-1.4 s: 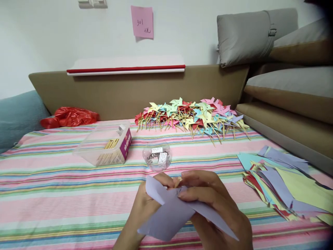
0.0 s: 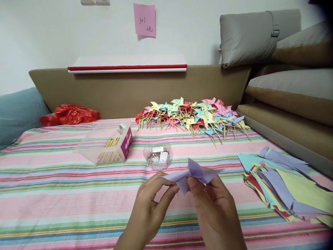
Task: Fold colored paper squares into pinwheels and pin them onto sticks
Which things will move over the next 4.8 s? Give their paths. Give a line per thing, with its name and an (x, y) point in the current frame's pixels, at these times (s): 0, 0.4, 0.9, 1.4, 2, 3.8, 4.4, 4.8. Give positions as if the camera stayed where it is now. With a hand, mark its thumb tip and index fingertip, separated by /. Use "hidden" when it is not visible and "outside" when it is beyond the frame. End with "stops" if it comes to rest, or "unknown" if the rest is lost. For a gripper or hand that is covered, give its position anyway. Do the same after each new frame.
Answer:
purple paper pinwheel: (191, 176) (192, 177) (188, 203) (190, 208) (156, 151) (188, 102) stops
wooden stick: hidden hidden (185, 190) (189, 196) (162, 181) hidden hidden hidden
yellow pinwheel paper: (308, 191) (308, 191) (308, 191) (308, 191) (308, 191) (291, 184) (300, 186) outside
left hand: (176, 186)/(180, 190) (179, 186)/(186, 183) (174, 192)/(182, 189) (170, 191)/(181, 187) (164, 169)/(160, 164) (151, 159)/(143, 182) (152, 160)/(146, 182) (149, 161)/(145, 183)
right hand: (192, 178)/(190, 171) (192, 178)/(187, 168) (187, 194)/(181, 187) (188, 197)/(183, 186) (165, 193)/(166, 207) (281, 186)/(284, 177) (305, 189)/(293, 179) outside/(317, 138)

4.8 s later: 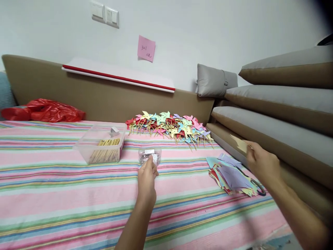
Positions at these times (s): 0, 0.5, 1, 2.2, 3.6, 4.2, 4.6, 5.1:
yellow pinwheel paper: (241, 144) (177, 165) (173, 158) (160, 156) (163, 149) stops
left hand: (154, 153)/(150, 170) (156, 158)/(161, 158) (163, 158)/(159, 159) (157, 158)/(155, 155) (162, 159)/(160, 152) (162, 159)/(162, 158) (160, 159)/(161, 159) (163, 159)/(163, 159)
right hand: (245, 148)/(240, 144) (178, 151)/(172, 148) (173, 157)/(166, 159) (169, 156)/(167, 157) (166, 160)/(165, 164) stops

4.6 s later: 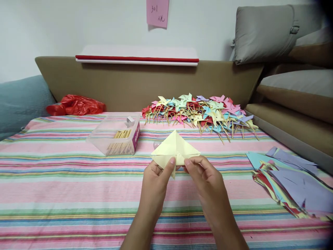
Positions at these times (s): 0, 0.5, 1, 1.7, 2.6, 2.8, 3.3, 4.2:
yellow pinwheel paper: (176, 151) (177, 151) (176, 152) (188, 168) (175, 157) (168, 154) (168, 154) (180, 154)
left hand: (176, 158)/(178, 156) (180, 159)/(181, 157) (179, 159)/(177, 156) (187, 172)/(186, 160) (172, 155)/(174, 163) (165, 153)/(168, 159) (167, 154)/(167, 162) (182, 160)/(181, 164)
right hand: (186, 159)/(185, 164) (185, 159)/(184, 164) (200, 154)/(208, 156) (189, 165)/(183, 165) (194, 157)/(191, 149) (187, 166)/(196, 145) (182, 174)/(176, 177) (186, 165)/(185, 167)

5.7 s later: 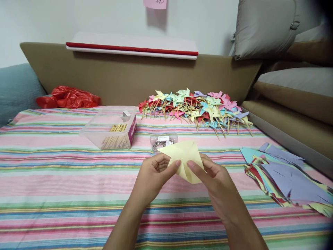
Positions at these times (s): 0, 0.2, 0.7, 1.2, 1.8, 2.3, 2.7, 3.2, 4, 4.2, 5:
yellow pinwheel paper: (183, 160) (184, 161) (184, 163) (189, 152) (179, 151) (167, 149) (169, 150) (177, 151) (179, 152) (180, 153) (184, 162)
left hand: (183, 162)/(177, 170) (182, 163)/(177, 171) (182, 164)/(180, 173) (186, 158)/(188, 156) (176, 153)/(179, 157) (164, 147)/(167, 146) (167, 149)/(170, 155) (177, 153)/(176, 162) (181, 155)/(169, 173) (181, 155)/(171, 172) (183, 164)/(176, 176)
right hand: (189, 160)/(184, 155) (186, 163)/(181, 158) (184, 164)/(180, 158) (192, 153)/(189, 144) (183, 154)/(181, 149) (184, 167)/(176, 161) (181, 167)/(176, 166) (186, 160)/(185, 161) (183, 160)/(184, 164) (183, 160)/(190, 155) (184, 166)/(180, 161)

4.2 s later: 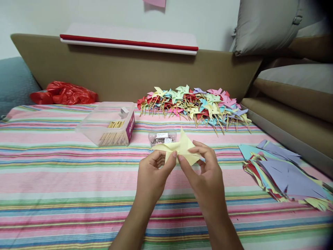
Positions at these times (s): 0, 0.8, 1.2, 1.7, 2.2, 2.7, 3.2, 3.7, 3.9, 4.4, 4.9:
yellow pinwheel paper: (178, 149) (183, 159) (186, 150) (181, 149) (166, 148) (171, 149) (177, 150) (180, 152) stops
left hand: (180, 151)/(169, 169) (181, 161)/(174, 173) (185, 156)/(184, 146) (179, 151)/(182, 155) (162, 143)/(166, 147) (172, 148)/(171, 157) (180, 152)/(178, 162) (182, 159)/(178, 170) (183, 157)/(178, 169) (181, 154)/(180, 159) (180, 155)/(176, 166)
right hand: (182, 156)/(189, 151) (182, 162)/(178, 158) (189, 151)/(187, 144) (182, 151)/(181, 147) (182, 166)/(176, 160) (180, 162)/(177, 162) (182, 157)/(185, 158) (183, 158)/(185, 163) (182, 159)/(185, 163) (185, 158)/(184, 160) (185, 156)/(190, 147)

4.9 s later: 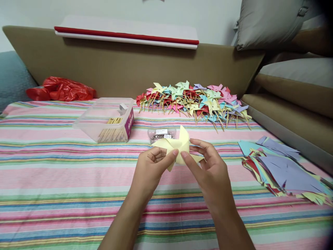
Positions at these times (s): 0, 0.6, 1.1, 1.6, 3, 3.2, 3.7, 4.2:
yellow pinwheel paper: (178, 148) (181, 152) (181, 151) (143, 131) (130, 126) (142, 129) (153, 131) (161, 135)
small metal pin: hidden hidden hidden hidden hidden (188, 167) (189, 167) (194, 164)
left hand: (179, 150)/(175, 162) (182, 154)/(174, 166) (180, 154)/(175, 163) (142, 131)/(143, 136) (128, 127)/(133, 129) (141, 129)/(145, 133) (154, 131)/(154, 136) (161, 136)/(161, 141)
right hand: (184, 152)/(189, 143) (183, 154)/(179, 154) (182, 154)/(179, 154) (191, 146)/(190, 145) (187, 158)/(186, 164) (195, 163)/(193, 167) (189, 182)/(184, 165) (199, 168)/(192, 165)

